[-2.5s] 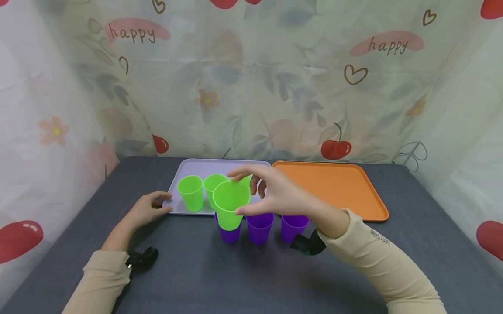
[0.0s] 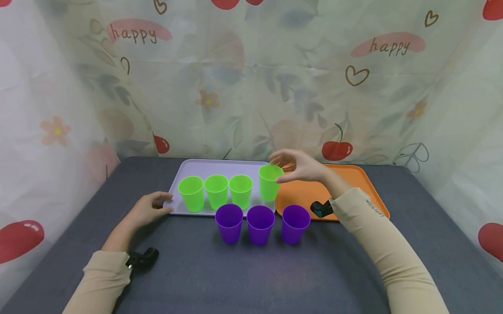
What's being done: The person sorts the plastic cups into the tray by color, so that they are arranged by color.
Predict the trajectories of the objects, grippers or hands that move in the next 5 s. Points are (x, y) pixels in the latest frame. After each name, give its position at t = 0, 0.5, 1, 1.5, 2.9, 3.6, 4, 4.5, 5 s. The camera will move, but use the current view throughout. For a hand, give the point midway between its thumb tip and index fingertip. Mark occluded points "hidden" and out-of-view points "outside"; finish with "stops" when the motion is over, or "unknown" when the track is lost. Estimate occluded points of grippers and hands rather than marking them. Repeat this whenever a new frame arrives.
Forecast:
green plastic cup: (270, 182) (268, 188) (266, 191) stops
left hand: (177, 201) (176, 201) (177, 201) (177, 201) (177, 201) (177, 201) (178, 201) (174, 195) (207, 200)
right hand: (272, 170) (270, 175) (268, 179) (268, 180) (301, 172) (375, 187) (375, 200) (374, 209) (373, 210)

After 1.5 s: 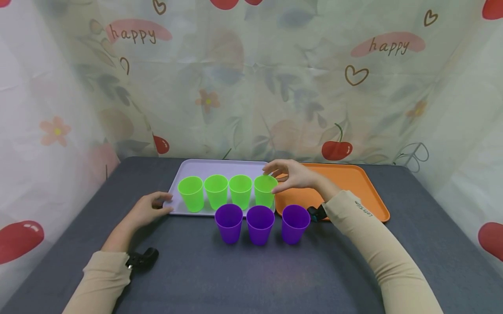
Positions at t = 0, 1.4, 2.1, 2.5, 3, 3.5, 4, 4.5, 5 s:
left hand: (177, 201) (177, 201) (177, 201) (178, 201) (174, 195) (207, 200) (229, 211) (231, 214) (227, 208)
right hand: (267, 180) (301, 172) (375, 187) (375, 200) (374, 208) stops

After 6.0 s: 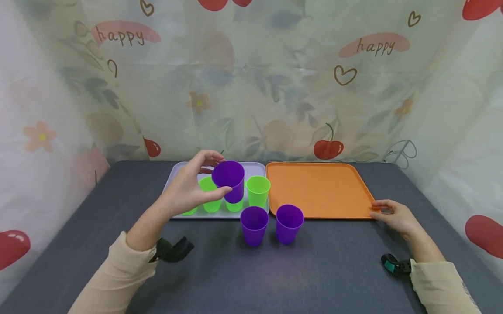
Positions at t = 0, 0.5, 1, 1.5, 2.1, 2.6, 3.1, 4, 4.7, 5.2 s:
purple plastic cup: (229, 181) (246, 168) (263, 166) (279, 175) (286, 174) (287, 184) (287, 188) stops
left hand: (228, 174) (243, 162) (260, 158) (276, 167) (285, 167) (288, 176) (288, 180) (289, 183) (287, 177) (266, 195)

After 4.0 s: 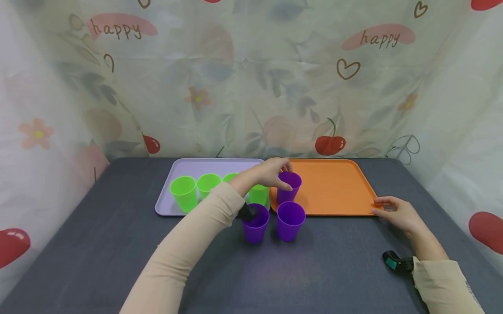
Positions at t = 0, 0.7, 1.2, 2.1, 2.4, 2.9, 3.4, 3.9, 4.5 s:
purple plastic cup: (255, 223) (255, 223) (255, 223) (255, 223) (255, 223) (255, 223) (256, 218) (259, 204) (264, 190)
left hand: (290, 180) (288, 174) (267, 192) (257, 214) (257, 214) (258, 214) (259, 209) (261, 196) (266, 183)

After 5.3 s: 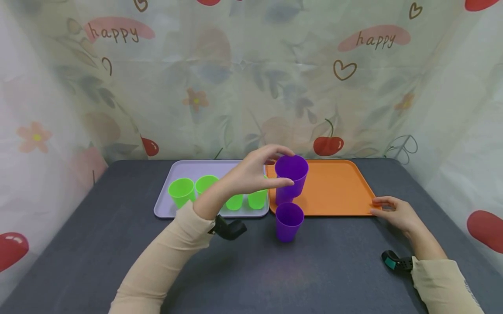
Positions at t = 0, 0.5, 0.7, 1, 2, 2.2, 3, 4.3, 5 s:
purple plastic cup: (292, 175) (313, 179) (316, 181) (316, 182) (316, 185) stops
left hand: (291, 170) (311, 173) (315, 175) (314, 175) (318, 180) (317, 183) (316, 182) (298, 209) (292, 214)

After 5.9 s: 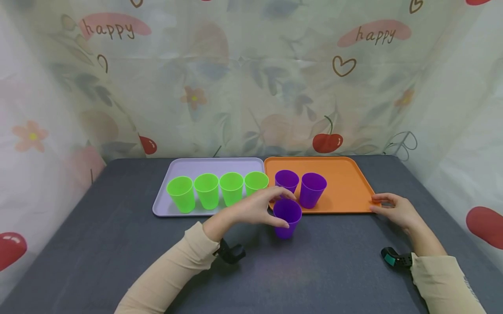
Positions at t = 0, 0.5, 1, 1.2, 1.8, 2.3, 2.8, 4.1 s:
purple plastic cup: (287, 218) (290, 218) (300, 215) (307, 214) (322, 211) (336, 202) (340, 192) (337, 193)
left hand: (290, 211) (292, 211) (302, 209) (308, 208) (326, 206) (339, 198) (343, 189) (342, 185)

